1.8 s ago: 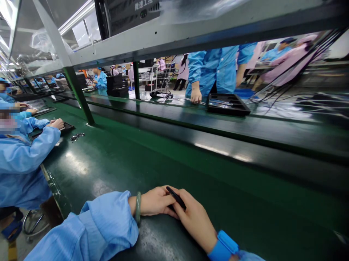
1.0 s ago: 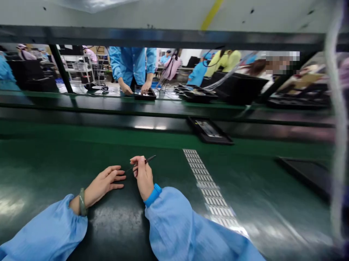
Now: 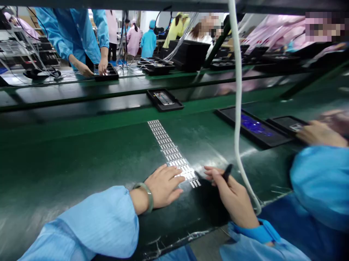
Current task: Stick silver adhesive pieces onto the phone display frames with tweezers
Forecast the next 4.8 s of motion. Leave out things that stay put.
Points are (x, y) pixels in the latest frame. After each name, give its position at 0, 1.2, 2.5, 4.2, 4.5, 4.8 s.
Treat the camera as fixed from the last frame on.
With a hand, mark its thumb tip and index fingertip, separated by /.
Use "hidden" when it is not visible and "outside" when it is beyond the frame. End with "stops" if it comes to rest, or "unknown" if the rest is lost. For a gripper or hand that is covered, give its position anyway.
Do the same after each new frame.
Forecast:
black tweezers: (221, 176) (221, 176) (191, 167) hidden hidden hidden
black tray with phone display frame: (165, 99) (165, 99) (165, 99) (153, 100) (149, 101) (135, 107)
small silver adhesive piece: hidden (198, 185) (166, 174) hidden hidden hidden
left hand: (183, 191)/(187, 180) (185, 198)/(195, 194) (172, 178)/(165, 182) (145, 116)/(142, 112) (139, 115)/(138, 111) (125, 122)/(126, 119)
right hand: (212, 171)/(206, 171) (204, 169)/(210, 174) (171, 165)/(177, 164) unknown

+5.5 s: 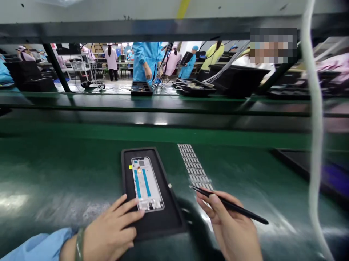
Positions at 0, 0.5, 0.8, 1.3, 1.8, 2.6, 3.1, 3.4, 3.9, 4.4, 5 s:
black tweezers: (230, 205) (170, 173) (159, 171) (158, 173) (157, 173) (157, 174) (157, 175) (165, 173) (157, 165) (155, 169) (154, 170)
black tray with phone display frame: (149, 188) (148, 215) stops
small silver adhesive piece: (191, 187) (148, 177) (140, 178) (139, 179) (138, 179) (138, 179) (138, 179) hidden hidden hidden hidden
left hand: (132, 238)/(134, 237) (124, 242)/(135, 238) (136, 192)/(135, 187) (136, 192)/(136, 188) (136, 192)/(136, 188) (136, 192)/(139, 186) (138, 193)/(142, 185) (137, 193)/(142, 184) stops
right hand: (212, 194)/(212, 192) (157, 172)/(165, 170) (147, 170)/(155, 170) (146, 173)/(153, 173) (145, 173)/(152, 173) (145, 175)/(152, 174) (145, 176)/(151, 175) (149, 172)/(155, 171) (145, 165)/(148, 164) (143, 170)/(146, 171) (142, 171)/(145, 171)

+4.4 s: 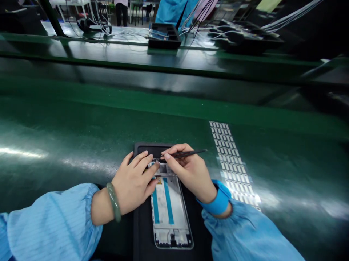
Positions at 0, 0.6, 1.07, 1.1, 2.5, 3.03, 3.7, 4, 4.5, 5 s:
right hand: (165, 153)/(168, 154) (164, 154)/(166, 153) (164, 154)/(167, 153) (164, 154)/(167, 153) (165, 154)/(168, 154) (166, 155)/(167, 155) (169, 150)/(174, 150) (163, 154)/(167, 153) stops

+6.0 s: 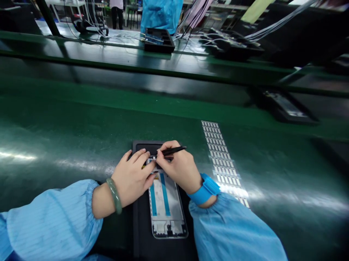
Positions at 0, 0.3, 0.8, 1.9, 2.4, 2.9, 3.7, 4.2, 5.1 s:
black tweezers: (170, 152) (170, 149) (240, 145) (227, 161) (303, 172) (298, 224) (296, 235) (295, 230) (253, 186)
black tray with phone display frame: (165, 196) (165, 196) (167, 201) (138, 88) (149, 89) stops
small silver adhesive piece: hidden hidden hidden hidden hidden (252, 227) (255, 230) (258, 231) (209, 186)
left hand: (153, 174)/(156, 162) (153, 173)/(155, 163) (197, 194)/(180, 177) (132, 116)/(131, 108) (154, 135)/(158, 126) (228, 231)/(240, 222) (231, 236)/(243, 233) (235, 242)/(244, 233) (214, 188)/(199, 188)
right hand: (160, 152)/(161, 151) (159, 149)/(162, 148) (218, 135)/(224, 138) (206, 152)/(208, 152) (264, 157)/(264, 158) (271, 206)/(276, 208) (269, 221)/(270, 218) (267, 218)/(269, 213) (231, 178)/(232, 173)

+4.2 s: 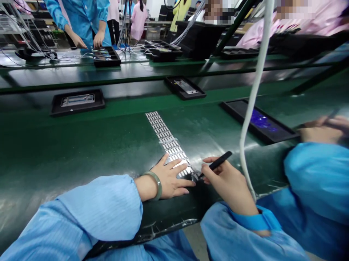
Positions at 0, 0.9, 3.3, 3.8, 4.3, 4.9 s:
black tweezers: (214, 165) (174, 145) hidden hidden hidden hidden
black tray with phone display frame: (185, 88) (185, 88) (185, 88) (185, 88) (168, 86) (150, 88)
small silver adhesive piece: (196, 176) (149, 157) (138, 153) hidden hidden hidden
left hand: (189, 192)/(194, 183) (154, 157)/(150, 162) (140, 164)/(139, 160) (139, 164)/(139, 161) (138, 165)/(139, 162) (137, 159)/(138, 157)
right hand: (200, 165)/(202, 162) (160, 145)/(165, 142) unknown

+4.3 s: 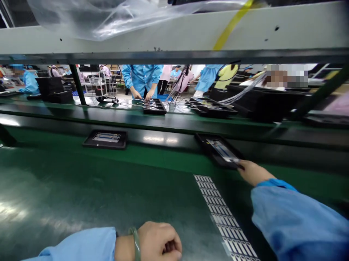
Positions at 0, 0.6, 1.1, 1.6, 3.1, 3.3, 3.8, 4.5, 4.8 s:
black tray with phone display frame: (221, 151) (197, 148) (155, 190) outside outside stops
left hand: (174, 258)/(178, 254) (175, 246)/(177, 243) (129, 174)/(129, 169) (137, 198)/(142, 189) (142, 250)/(150, 245) (143, 250)/(149, 245) (143, 250)/(149, 245) (144, 252)/(149, 244) (144, 252)/(149, 244)
right hand: (233, 159)/(233, 161) (203, 159)/(197, 159) (163, 221)/(159, 225) outside (167, 221)/(170, 218) stops

